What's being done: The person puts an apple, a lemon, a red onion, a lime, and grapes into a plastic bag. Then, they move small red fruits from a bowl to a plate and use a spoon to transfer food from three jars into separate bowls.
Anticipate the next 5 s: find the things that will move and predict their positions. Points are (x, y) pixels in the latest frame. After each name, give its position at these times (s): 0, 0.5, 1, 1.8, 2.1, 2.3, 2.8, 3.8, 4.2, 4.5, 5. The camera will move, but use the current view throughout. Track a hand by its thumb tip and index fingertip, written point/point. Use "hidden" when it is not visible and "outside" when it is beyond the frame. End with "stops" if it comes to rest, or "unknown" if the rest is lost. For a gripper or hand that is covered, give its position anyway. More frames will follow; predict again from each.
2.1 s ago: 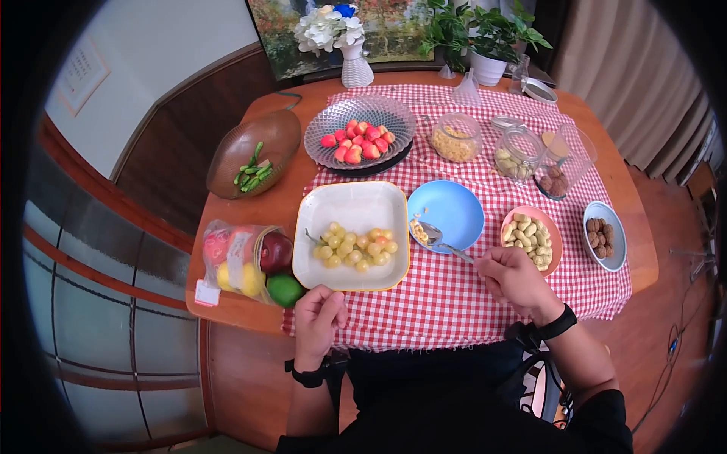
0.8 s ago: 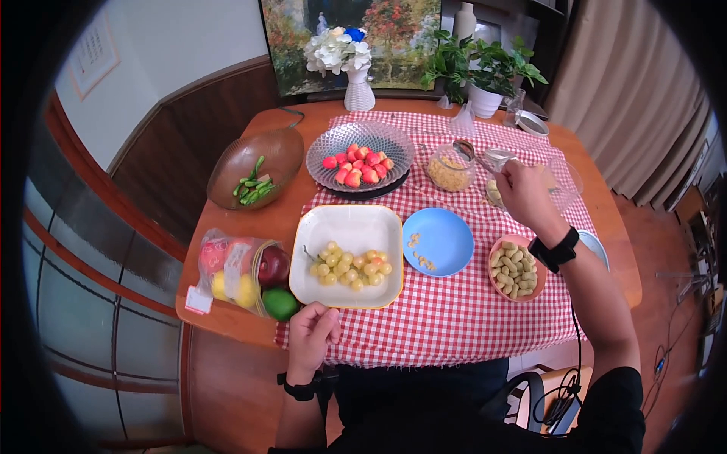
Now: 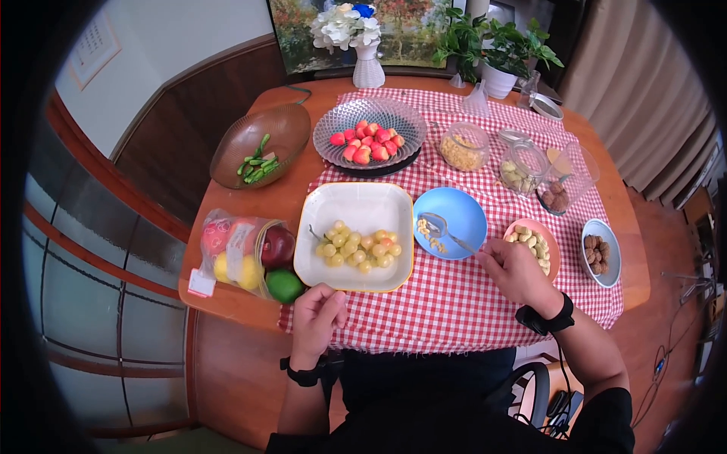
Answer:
metal spoon: (448, 233) (444, 245) (474, 210) (475, 203) (468, 240) (454, 247) (451, 249) (444, 249) (454, 237) (451, 239) (444, 250)
right hand: (480, 256)/(488, 263) (484, 263)/(484, 273) (513, 230)/(518, 243) (513, 221)/(521, 229) (506, 259)/(512, 265) (494, 266)/(498, 277) (491, 262)/(495, 275) (482, 267)/(482, 281) (487, 258)/(487, 271) (481, 261)/(478, 275) (481, 272)/(482, 285)

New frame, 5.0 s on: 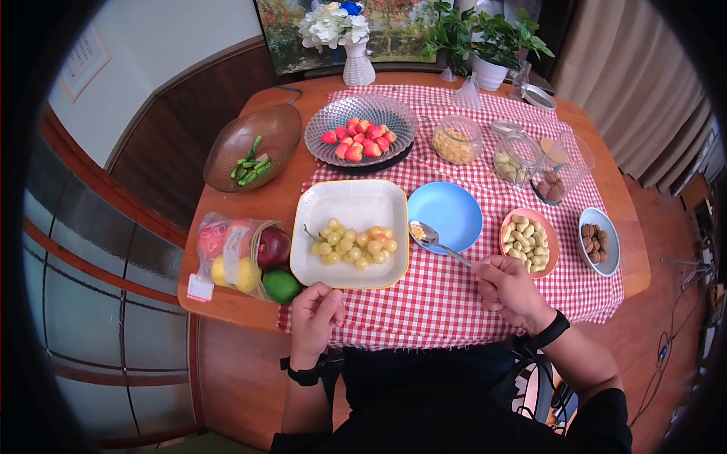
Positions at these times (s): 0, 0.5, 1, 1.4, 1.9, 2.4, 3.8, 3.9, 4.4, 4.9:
metal spoon: (440, 244) (497, 159) (489, 124) (544, 202) (561, 237) (546, 249) (558, 152) (560, 150) (565, 235) (546, 243)
left hand: (334, 292)/(333, 305) (335, 292)/(334, 306) (333, 293)/(333, 307) (334, 290)/(335, 304) (369, 300)/(360, 317) (457, 289)/(450, 297) (457, 299)/(450, 301) stops
right hand: (478, 264)/(479, 277) (527, 183)/(530, 194) (517, 147)/(524, 156) (575, 228)/(573, 241) (583, 259)/(583, 263) (567, 263)/(563, 277) (582, 169)/(582, 179) (582, 172)/(583, 180) (591, 254)/(592, 261) (571, 255)/(568, 268)

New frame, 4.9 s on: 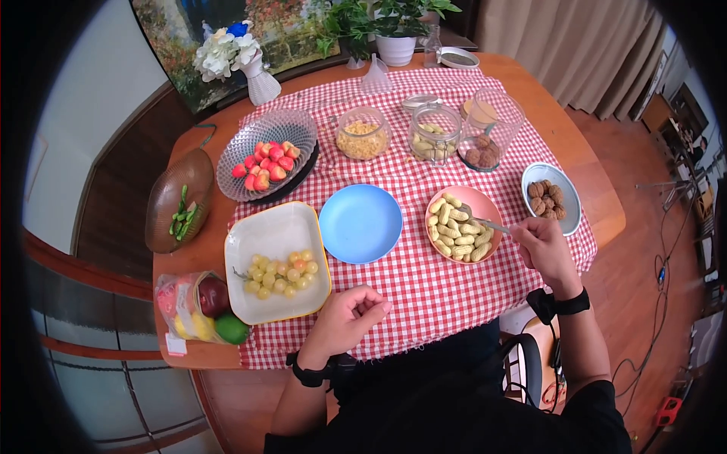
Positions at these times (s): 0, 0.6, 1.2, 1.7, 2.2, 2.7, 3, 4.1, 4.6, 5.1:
metal spoon: (482, 220) (496, 209) (477, 123) (502, 204) (501, 223) (500, 221) (506, 212) (495, 232) (496, 218) (513, 150)
tall clear jar with walnuts: (488, 132) (488, 132) (488, 132) (488, 132) (489, 135) (507, 132) (512, 132) (507, 127) stops
left hand: (389, 306)/(385, 308) (388, 306)/(385, 308) (387, 307)/(384, 308) (418, 273)/(405, 253) (509, 137)/(482, 82) (526, 135)/(501, 92) (535, 138)/(507, 87) (381, 306)/(377, 314) (378, 307)/(374, 312) (375, 311)/(369, 316)
right hand: (515, 228)/(515, 242) (535, 223)/(536, 236) (507, 136)/(511, 146) (538, 215)/(540, 234) (533, 238)/(533, 252) (532, 236)/(531, 250) (539, 231)/(538, 238) (522, 237)/(522, 253) (532, 228)/(533, 243) (546, 166)/(547, 179)

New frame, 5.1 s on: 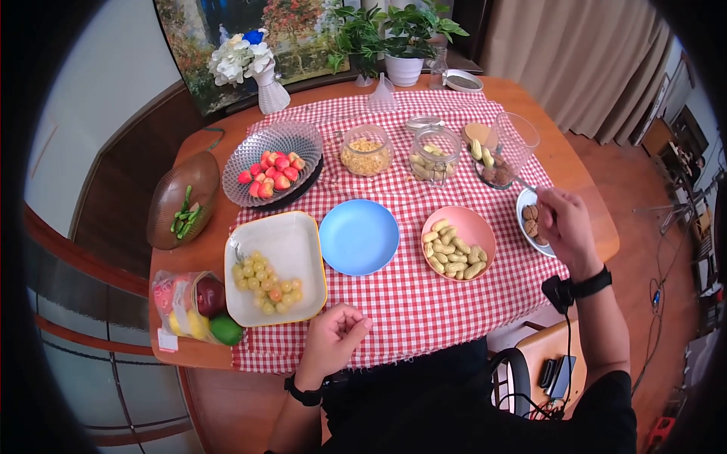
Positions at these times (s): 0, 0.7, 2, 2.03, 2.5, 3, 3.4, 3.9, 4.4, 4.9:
metal spoon: (509, 174) (483, 189) (477, 242) (477, 242) (501, 199) (473, 142) (494, 235) (479, 243) (481, 238) (506, 180)
right hand: (540, 189)/(540, 202) (522, 203)/(525, 219) (510, 255)/(506, 269) (511, 255)/(508, 268) (538, 217)/(535, 231) (504, 152)/(507, 169) (532, 242)/(537, 254) (512, 254)/(511, 266) (516, 249)/(514, 262) (541, 191)/(540, 204)

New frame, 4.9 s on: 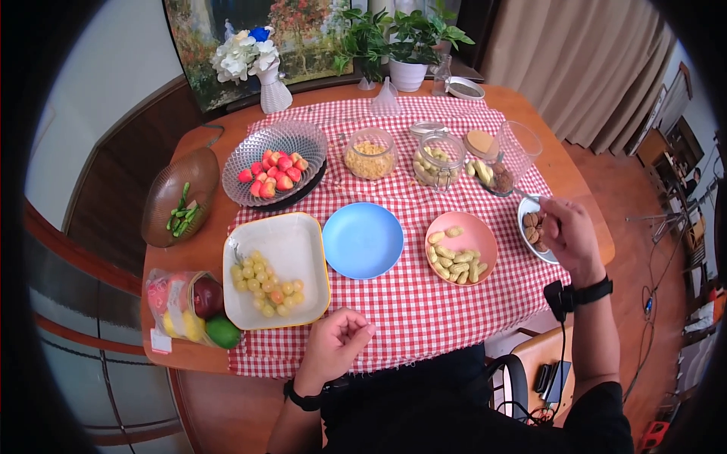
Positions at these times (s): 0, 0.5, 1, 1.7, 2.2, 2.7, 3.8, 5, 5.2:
metal spoon: (511, 187) (488, 158) (500, 249) (479, 253) (487, 238) (486, 150) (471, 248) (484, 160) (500, 225)
right hand: (544, 199)/(543, 211) (520, 172)/(523, 187) (535, 255)/(539, 264) (513, 262)/(512, 273) (524, 250)/(523, 263) (517, 161)/(516, 174) (505, 255)/(504, 269) (519, 177)/(525, 190) (535, 228)/(543, 238)

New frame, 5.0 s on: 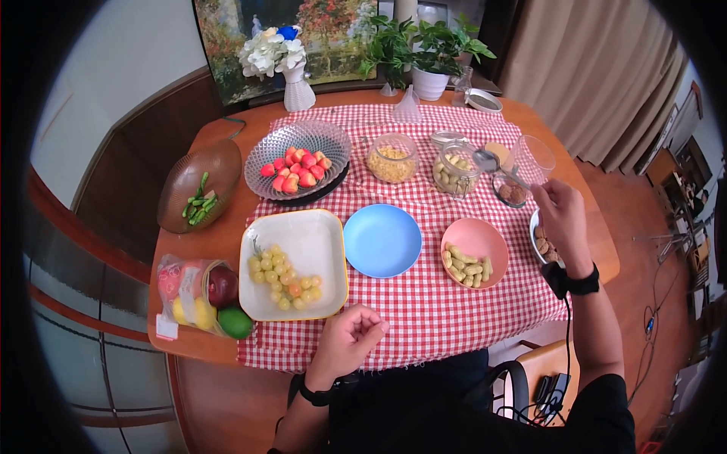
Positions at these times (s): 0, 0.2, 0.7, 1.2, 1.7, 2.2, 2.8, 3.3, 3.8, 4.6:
metal spoon: (502, 170) (514, 233) (495, 264) (489, 252) (505, 241) (503, 162) (496, 240) (483, 251) (497, 243) (511, 175)
right hand: (534, 189)/(539, 202) (547, 238)/(553, 248) (527, 270)/(528, 284) (519, 263)/(515, 276) (537, 254)/(535, 267) (531, 168)/(533, 183) (527, 258)/(530, 266) (514, 264)/(510, 276) (530, 256)/(527, 269) (543, 193)/(542, 209)

